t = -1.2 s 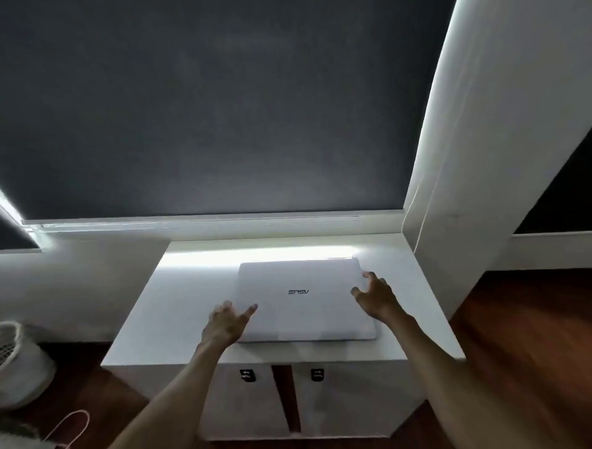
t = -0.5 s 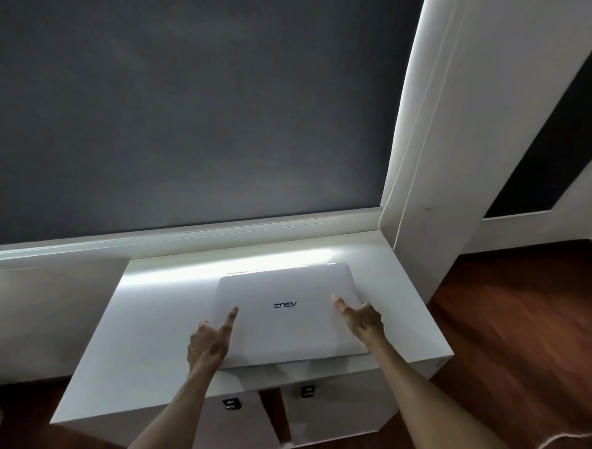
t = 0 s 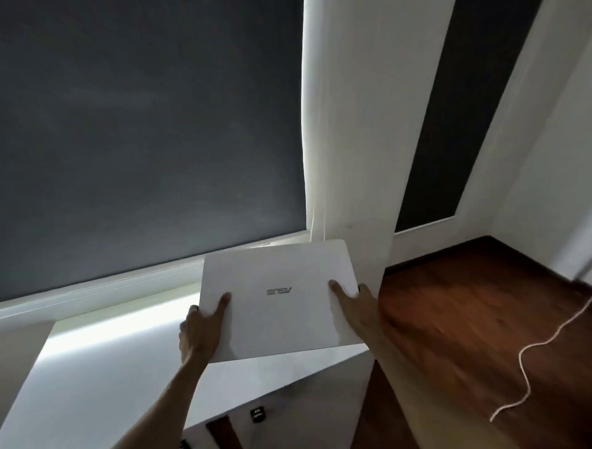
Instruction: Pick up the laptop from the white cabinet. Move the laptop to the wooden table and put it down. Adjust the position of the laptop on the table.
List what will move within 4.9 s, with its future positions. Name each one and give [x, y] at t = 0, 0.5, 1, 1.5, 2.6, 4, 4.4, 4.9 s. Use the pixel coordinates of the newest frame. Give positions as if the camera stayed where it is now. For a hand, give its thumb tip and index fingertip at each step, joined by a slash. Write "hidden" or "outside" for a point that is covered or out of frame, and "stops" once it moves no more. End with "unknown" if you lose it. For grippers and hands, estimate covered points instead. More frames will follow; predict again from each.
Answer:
white ASUS laptop: [280, 300] [443, 268] outside outside outside outside outside outside
left hand: [225, 294]/[209, 315] [387, 244]/[357, 258] [582, 266]/[531, 270] outside outside outside outside outside
right hand: [332, 279]/[346, 291] [523, 268]/[526, 280] outside outside outside outside outside outside

